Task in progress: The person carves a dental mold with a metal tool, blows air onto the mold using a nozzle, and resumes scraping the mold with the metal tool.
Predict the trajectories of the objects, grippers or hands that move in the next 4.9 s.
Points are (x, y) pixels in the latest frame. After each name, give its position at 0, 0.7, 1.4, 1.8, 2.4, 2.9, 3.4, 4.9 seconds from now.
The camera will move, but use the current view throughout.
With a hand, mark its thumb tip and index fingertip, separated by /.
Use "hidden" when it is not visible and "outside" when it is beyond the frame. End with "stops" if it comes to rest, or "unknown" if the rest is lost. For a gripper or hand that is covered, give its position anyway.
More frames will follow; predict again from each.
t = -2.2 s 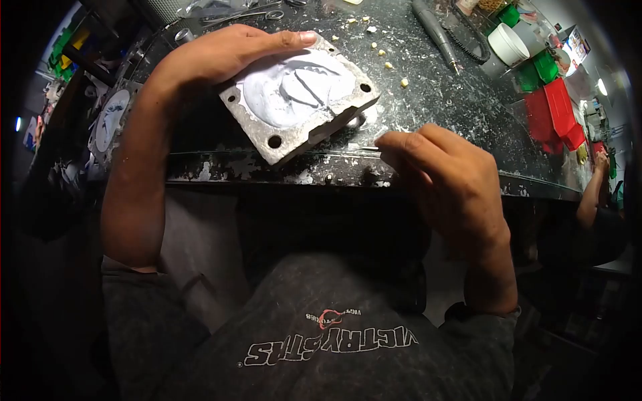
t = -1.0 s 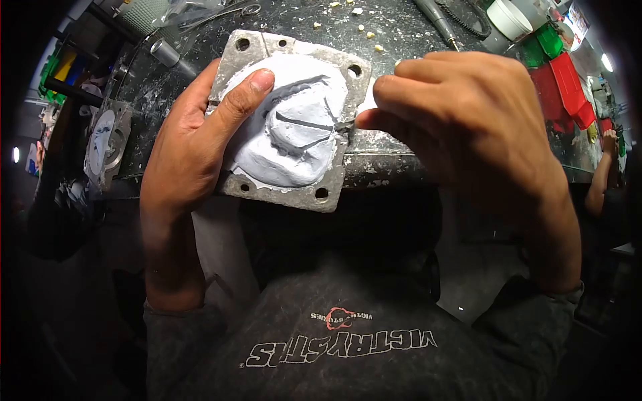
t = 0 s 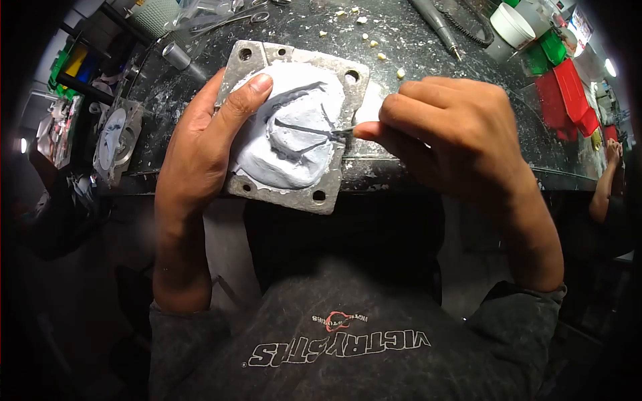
metal dental flask with plaster mold: (293, 127) (296, 125) (301, 126) (285, 125) (276, 127) stops
thin metal carving tool: (347, 131) (344, 140) (356, 138) (356, 126) (345, 121) (351, 137) (342, 113) hidden
left hand: (264, 71)/(276, 66) (286, 68)/(292, 67) (276, 70)/(289, 72) (250, 91)/(266, 78) (231, 120)/(219, 83) (223, 124)/(215, 88) (226, 106)/(232, 79) (232, 107)/(240, 77)
right hand: (364, 132)/(409, 126) (379, 109)/(409, 102) (376, 139)/(408, 121) (373, 120)/(421, 119) (352, 116)/(408, 128) (373, 142)/(400, 151) (364, 110)/(386, 96) (351, 95)/(372, 74)

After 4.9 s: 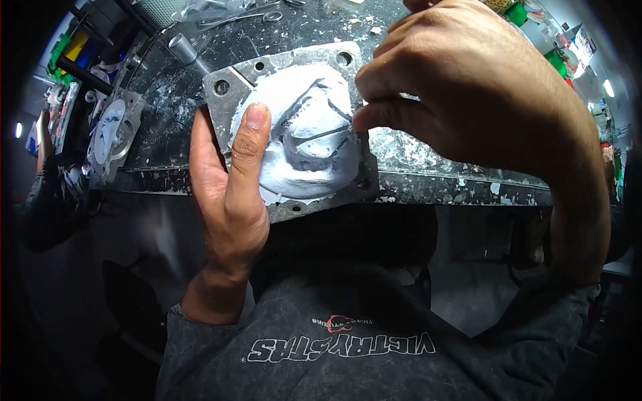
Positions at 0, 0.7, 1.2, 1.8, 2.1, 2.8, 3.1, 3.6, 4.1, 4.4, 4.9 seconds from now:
metal dental flask with plaster mold: (293, 132) (294, 132) (293, 130) (290, 100) (311, 100) (328, 137) (323, 129) stops
thin metal carving tool: hidden hidden (326, 133) (377, 177) (401, 198) (472, 113) (406, 140) (376, 139) (370, 131) (371, 130) (360, 120)
left hand: (251, 111)/(257, 79) (250, 107)/(260, 84) (248, 107)/(256, 88) (198, 105)/(248, 72) (242, 149)/(289, 82) (260, 89)/(288, 84) (256, 93)/(274, 75) (260, 103)/(268, 77) (251, 99)/(273, 79) (259, 101)/(283, 76) (261, 92)/(272, 74)
right hand: (373, 111)/(393, 91) (369, 143)/(396, 131) (371, 161)/(380, 152) (406, 135)/(378, 111) (394, 111)/(358, 122) (464, 102)/(450, 84) (418, 167)/(413, 124) (417, 175)/(398, 141) (417, 163)/(387, 134) (411, 159)/(388, 129) (407, 151)/(383, 119)

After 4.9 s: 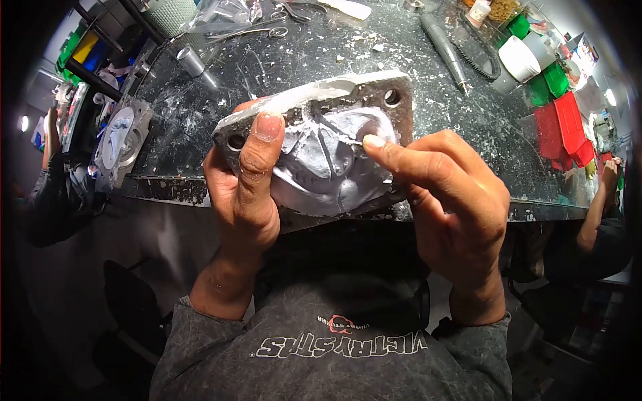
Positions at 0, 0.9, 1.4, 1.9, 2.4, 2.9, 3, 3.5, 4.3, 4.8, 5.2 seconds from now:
metal dental flask with plaster mold: (321, 148) (319, 149) (316, 148) (315, 149) (313, 151) (314, 151) (310, 149) (304, 149) (269, 133) (280, 129) (291, 134)
thin metal carving tool: (357, 143) (349, 140) (346, 135) (345, 135) (345, 132) (335, 127) (327, 123) (356, 127) (301, 116) (309, 104) (312, 101)
left hand: (264, 116)/(275, 95) (266, 126)/(277, 97) (263, 117)/(276, 94) (265, 117)/(276, 98) (265, 117)/(287, 99) (273, 121)/(282, 100) (267, 121)/(280, 98) (258, 116)/(284, 99) (247, 144)/(243, 101) (254, 119)/(254, 94) (247, 121)/(259, 96)
right hand: (402, 173)/(379, 144) (403, 176)/(368, 143) (380, 168)/(358, 138) (382, 171)/(353, 137) (388, 158)/(362, 137) (392, 161)/(354, 131) (392, 153)/(353, 123) (383, 130)/(389, 123) (333, 123)/(360, 117) (337, 111)/(360, 105) (355, 96)/(367, 88)

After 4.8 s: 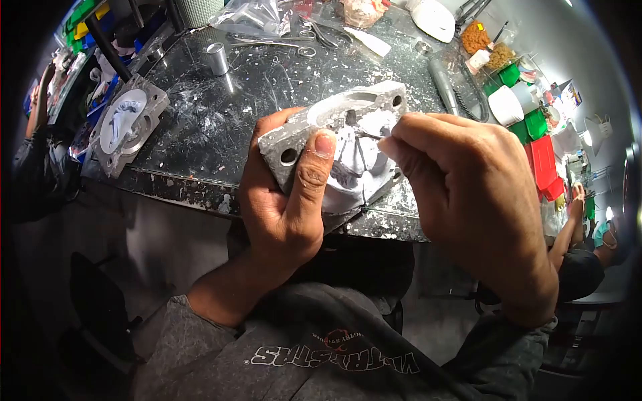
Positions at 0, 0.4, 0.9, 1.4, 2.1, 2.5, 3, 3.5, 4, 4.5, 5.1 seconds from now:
metal dental flask with plaster mold: (339, 152) (347, 159) (339, 149) (338, 148) (323, 139) (336, 184) (329, 190) (317, 184) (319, 188) (323, 188) (324, 188)
thin metal carving tool: (371, 137) (366, 133) (372, 135) (366, 130) (458, 224) (457, 205) (401, 182) (382, 147) (378, 152) (368, 147) (362, 133)
left hand: (320, 139)/(315, 114) (315, 140)/(317, 117) (314, 140)/(320, 114) (322, 136)/(318, 110) (268, 117)/(276, 105) (357, 280)/(286, 189) (343, 269)/(250, 129) (344, 255)/(257, 110) (345, 258)/(256, 111) (342, 250)/(261, 114) (330, 247)/(266, 118)
right hand: (395, 148)/(412, 147) (404, 138)/(410, 132) (401, 145)/(414, 143) (392, 150)/(407, 155) (476, 206)/(455, 193) (492, 228)/(457, 160) (368, 190)/(373, 162) (329, 165)/(331, 161) (322, 167)/(327, 163) (311, 168)/(320, 165) (311, 163)/(330, 168)

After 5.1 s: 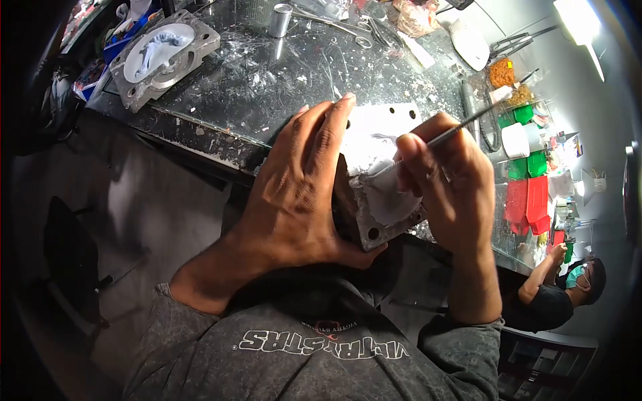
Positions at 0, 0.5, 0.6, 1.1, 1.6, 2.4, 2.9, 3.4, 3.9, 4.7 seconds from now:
thin metal carving tool: (446, 134) (465, 158) (464, 158) (452, 136) (466, 159) (458, 143) (453, 144) (464, 160) (464, 168) (457, 151)
left hand: (363, 233)/(348, 92) (370, 234)/(357, 91) (370, 233)/(358, 91) (371, 228)/(358, 92) (368, 229)/(361, 91) (372, 229)/(360, 95) (367, 231)/(354, 94) (367, 229)/(358, 94) stops
right hand: (397, 146)/(404, 156) (406, 155)/(417, 158) (401, 156)/(417, 162) (385, 155)/(396, 150) (419, 154)/(419, 151) (396, 143)/(411, 154) (388, 153)/(390, 143) (406, 156)/(411, 160) (399, 164)/(412, 160) (386, 158)/(397, 153)

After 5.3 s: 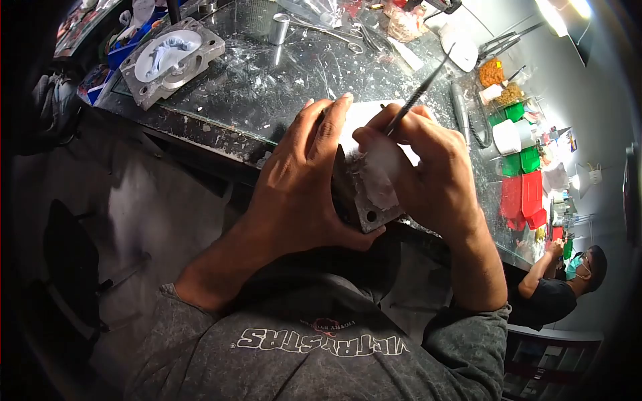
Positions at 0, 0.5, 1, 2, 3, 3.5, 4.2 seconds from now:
metal dental flask with plaster mold: (370, 170) (376, 165) (373, 164) (375, 165) (384, 161) (388, 164) (397, 160)
thin metal carving tool: (409, 105) (439, 120) (426, 116) (440, 146) (468, 178) (458, 231) (501, 190)
left hand: (369, 223)/(350, 95) (368, 217)/(349, 92) (366, 219)/(345, 92) (367, 217)/(355, 91) (362, 223)/(358, 91) (361, 222)/(358, 93) (366, 248)/(368, 100)
right hand: (376, 142)/(368, 131) (380, 140)/(386, 138) (375, 139)/(376, 139) (381, 154)/(387, 151) (422, 180)/(421, 174) (411, 222)/(415, 207) (492, 189)/(489, 200)

